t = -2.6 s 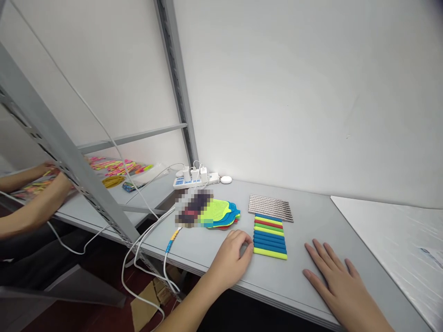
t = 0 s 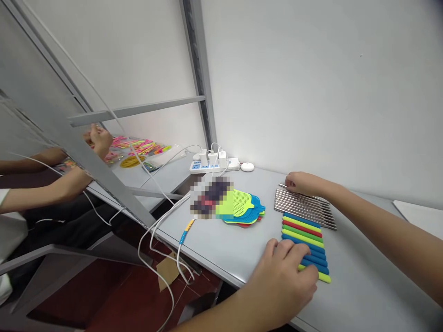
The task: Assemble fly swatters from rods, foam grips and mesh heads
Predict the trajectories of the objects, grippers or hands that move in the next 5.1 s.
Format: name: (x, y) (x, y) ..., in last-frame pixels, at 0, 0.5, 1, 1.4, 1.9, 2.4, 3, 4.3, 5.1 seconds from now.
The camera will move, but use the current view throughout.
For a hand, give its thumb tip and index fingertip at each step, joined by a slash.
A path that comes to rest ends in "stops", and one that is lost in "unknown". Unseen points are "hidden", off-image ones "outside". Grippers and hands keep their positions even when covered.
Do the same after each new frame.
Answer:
neon yellow foam grip: (310, 272) (310, 272) (319, 272) (315, 264) (314, 262) (314, 261) (317, 271) (269, 268) (287, 276)
telescopic metal rod: (302, 192) (385, 211) (389, 269) (382, 266) (387, 265) (383, 263) (379, 277) (316, 286) (316, 283)
left hand: (314, 282)/(312, 278) (313, 289)/(311, 276) (309, 277)/(312, 274) (300, 265)/(305, 265) (300, 263)/(307, 263) (301, 265)/(307, 262) (309, 277)/(318, 274) (239, 214)/(268, 235) (300, 261)/(294, 279)
right hand: (289, 188)/(290, 189) (356, 212)/(349, 202) (358, 275)/(364, 274) (350, 273)/(356, 270) (350, 272)/(357, 267) (343, 269)/(348, 261) (330, 279)/(333, 270) (324, 297)/(316, 291) (325, 290)/(321, 287)

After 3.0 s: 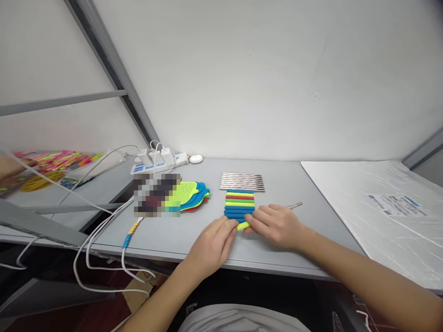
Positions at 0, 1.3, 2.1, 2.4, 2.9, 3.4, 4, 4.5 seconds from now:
neon yellow foam grip: (241, 227) (195, 236) (213, 238) (194, 228) (141, 246) (141, 242) (205, 216) (226, 237)
telescopic metal rod: (276, 215) (230, 236) (233, 234) (207, 206) (120, 215) (119, 213) (205, 192) (241, 213)
neon yellow mesh swatter head: (181, 194) (181, 194) (181, 194) (181, 194) (173, 201) (178, 206) (266, 176) (297, 191)
left hand: (234, 233)/(241, 228) (165, 203)/(194, 212) (219, 222)/(219, 238) (202, 225)/(205, 237) (135, 224)/(146, 233) (133, 220)/(145, 228) (209, 207)/(213, 220) (239, 229)/(244, 237)
right hand: (248, 229)/(252, 222) (241, 242)/(239, 241) (238, 236)/(238, 236) (215, 203)/(207, 180) (165, 220)/(168, 198) (183, 212)/(182, 212) (271, 182)/(273, 181) (307, 197)/(304, 207)

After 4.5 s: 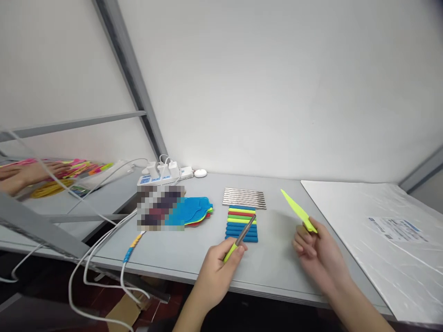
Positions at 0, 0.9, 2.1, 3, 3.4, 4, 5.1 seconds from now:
neon yellow foam grip: (229, 255) (246, 262) (252, 258) (279, 277) (262, 311) hidden (200, 274)
telescopic metal rod: (245, 231) (268, 246) (273, 249) (289, 264) (295, 270) (289, 281) (273, 252)
neon yellow mesh swatter head: (298, 210) (313, 228) (323, 232) (325, 230) (329, 239) (345, 250) (348, 228)
left hand: (243, 247)/(247, 255) (263, 262)/(266, 267) (271, 256)/(279, 254) (299, 267)/(295, 279) (296, 268)/(301, 289) (282, 286)/(284, 295) (246, 243)/(248, 265)
right hand: (308, 217)/(306, 227) (309, 239)/(305, 250) (299, 241)/(301, 262) (295, 245)/(296, 261) (296, 254)/(300, 275) (293, 258)/(302, 285) (258, 241)/(268, 270)

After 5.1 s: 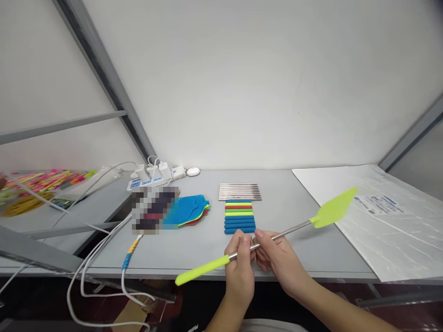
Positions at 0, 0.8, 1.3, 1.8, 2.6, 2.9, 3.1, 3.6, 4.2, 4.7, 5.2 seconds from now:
neon yellow foam grip: (202, 269) (181, 262) (188, 257) (161, 263) (126, 260) (161, 258) (171, 253) (155, 258) (127, 248) (94, 252) (71, 247)
telescopic metal rod: (270, 239) (286, 236) (283, 231) (292, 225) (272, 228) (300, 221) (308, 222) (314, 228) (268, 227) (257, 232) (219, 227)
neon yellow mesh swatter head: (336, 207) (383, 207) (371, 203) (399, 194) (414, 198) (409, 196) (413, 196) (424, 197) (439, 199) (418, 207) (388, 200)
left hand: (244, 234)/(248, 255) (222, 234)/(223, 261) (236, 232)/(231, 262) (208, 230)/(210, 258) (204, 225)/(205, 252) (198, 228)/(205, 255) (208, 228)/(213, 254) (193, 230)/(193, 257) (193, 220)/(199, 242) (202, 219)/(209, 244) (168, 214)/(174, 242)
right hand: (255, 231)/(266, 256) (266, 228)/(278, 251) (272, 220)/(285, 244) (315, 203)/(326, 228) (299, 207)/(315, 232) (323, 201)/(337, 224) (316, 205)/(325, 227) (291, 216)/(306, 240) (302, 207)/(310, 231) (306, 208)/(316, 231) (325, 196)/(337, 220)

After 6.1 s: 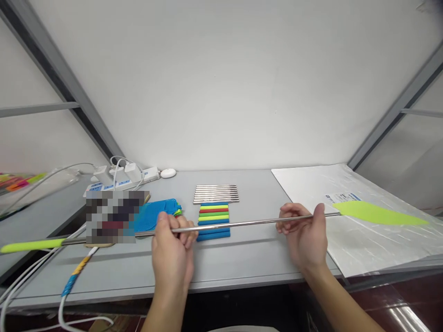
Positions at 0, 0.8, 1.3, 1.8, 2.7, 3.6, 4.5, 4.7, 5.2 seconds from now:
neon yellow foam grip: (33, 245) (45, 251) (48, 261) (51, 270) (48, 261) (90, 267) (146, 242) (157, 242) (198, 244)
telescopic metal rod: (204, 228) (180, 236) (174, 242) (172, 253) (162, 252) (201, 235) (220, 231) (226, 232) (232, 235)
neon yellow mesh swatter head: (379, 214) (322, 223) (321, 219) (310, 235) (285, 241) (298, 207) (296, 219) (304, 221) (281, 226)
left hand: (169, 211)/(175, 236) (156, 218)/(162, 244) (165, 223)/(175, 248) (193, 228)/(208, 252) (191, 228)/(204, 251) (168, 226)/(179, 248) (117, 233)/(122, 250) (130, 232)/(139, 247) (163, 234)/(181, 248)
right hand: (321, 204)/(286, 209) (306, 215)/(267, 202) (297, 213)/(269, 204) (278, 229)/(249, 221) (272, 237)/(251, 227) (299, 207)/(282, 206) (290, 214)/(273, 209) (290, 219)/(270, 209) (264, 225)/(246, 218)

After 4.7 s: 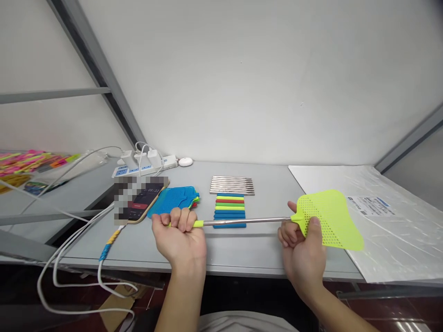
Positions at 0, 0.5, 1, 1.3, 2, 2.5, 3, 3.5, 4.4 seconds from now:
neon yellow foam grip: (181, 223) (219, 229) (228, 233) (225, 237) (282, 219) (288, 205) stops
telescopic metal rod: (247, 220) (254, 224) (261, 222) (256, 222) (276, 196) (281, 193) (282, 187) (283, 183) hidden
neon yellow mesh swatter head: (329, 219) (302, 221) (310, 208) (306, 201) (270, 156) (273, 176) stops
left hand: (157, 211)/(165, 225) (189, 216)/(205, 230) (217, 222)/(212, 251) (210, 226)/(210, 256) (258, 238)/(250, 255) (228, 192)/(222, 205) (226, 193)/(224, 204) (218, 217)/(223, 218) (227, 232)/(221, 231)
right hand: (314, 215)/(292, 203) (285, 218)/(265, 209) (295, 208)/(269, 204) (290, 203)/(262, 203) (271, 209)/(266, 198) (282, 198)/(281, 190) (283, 196)/(285, 187) (282, 207)/(276, 203) (225, 174)/(227, 179)

